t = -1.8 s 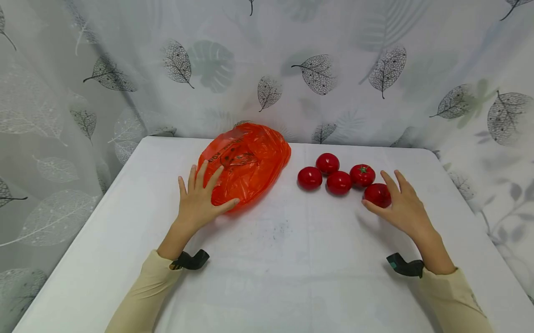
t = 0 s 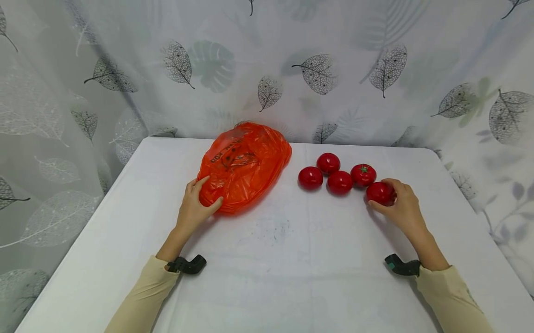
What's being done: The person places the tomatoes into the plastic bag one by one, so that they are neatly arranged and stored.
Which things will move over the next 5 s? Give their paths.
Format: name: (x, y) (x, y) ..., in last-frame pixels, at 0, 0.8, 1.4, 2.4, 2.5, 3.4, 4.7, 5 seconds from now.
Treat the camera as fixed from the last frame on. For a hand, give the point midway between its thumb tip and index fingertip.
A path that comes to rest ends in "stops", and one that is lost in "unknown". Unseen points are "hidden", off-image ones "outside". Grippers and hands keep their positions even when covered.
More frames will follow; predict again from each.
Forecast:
red tomato: (380, 193) (373, 188) (353, 188) (305, 185) (301, 184) (266, 187) (246, 187) (246, 187)
right hand: (380, 192) (376, 188) (352, 188) (305, 186) (300, 186) (264, 187) (243, 185) (243, 186)

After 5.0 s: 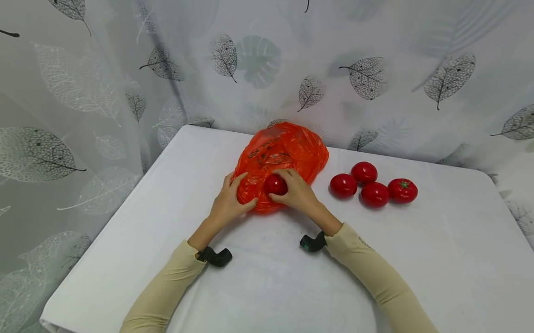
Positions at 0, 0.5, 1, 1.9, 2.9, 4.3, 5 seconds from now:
right hand: (273, 184) (276, 184) (284, 181) (312, 178) (337, 176) (337, 184) (332, 179)

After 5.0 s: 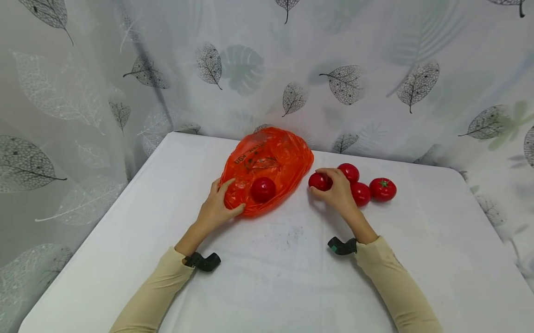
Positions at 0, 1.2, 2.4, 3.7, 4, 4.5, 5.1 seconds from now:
red tomato: (320, 183) (299, 173) (265, 169) (243, 172) stops
right hand: (316, 180) (296, 170) (261, 167) (239, 172) (238, 173) (240, 173) (246, 172)

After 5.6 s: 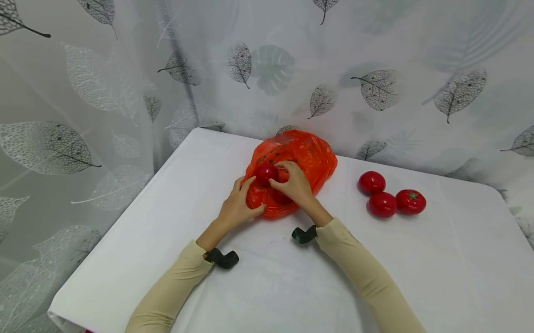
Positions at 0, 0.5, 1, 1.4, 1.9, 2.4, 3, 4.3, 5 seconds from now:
right hand: (274, 174) (282, 172) (290, 172) (301, 171) (316, 174) (326, 178) (343, 181) (387, 198) (387, 204)

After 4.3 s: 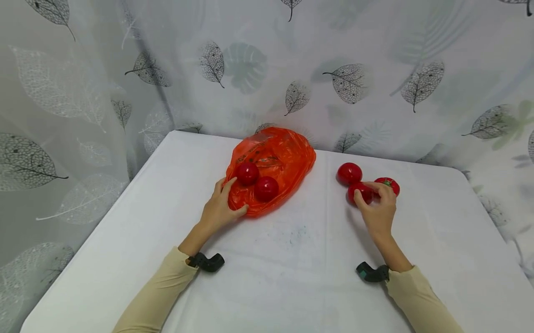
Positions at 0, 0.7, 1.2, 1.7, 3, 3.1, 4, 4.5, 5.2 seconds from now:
red tomato: (360, 193) (360, 194) (358, 194) (357, 192) (333, 182) (330, 181) (310, 169) (297, 165) (288, 172)
right hand: (364, 187) (364, 193) (360, 194) (357, 191) (336, 180) (333, 178) (313, 167) (301, 164) (290, 170)

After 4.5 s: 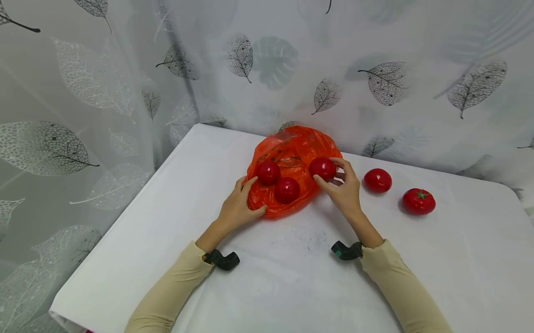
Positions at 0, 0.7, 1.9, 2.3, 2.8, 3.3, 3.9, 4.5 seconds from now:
red tomato: (322, 169) (311, 175) (309, 179) stops
right hand: (326, 168) (314, 173) (316, 177) (323, 176) (344, 176) (359, 180) (388, 190) (417, 197)

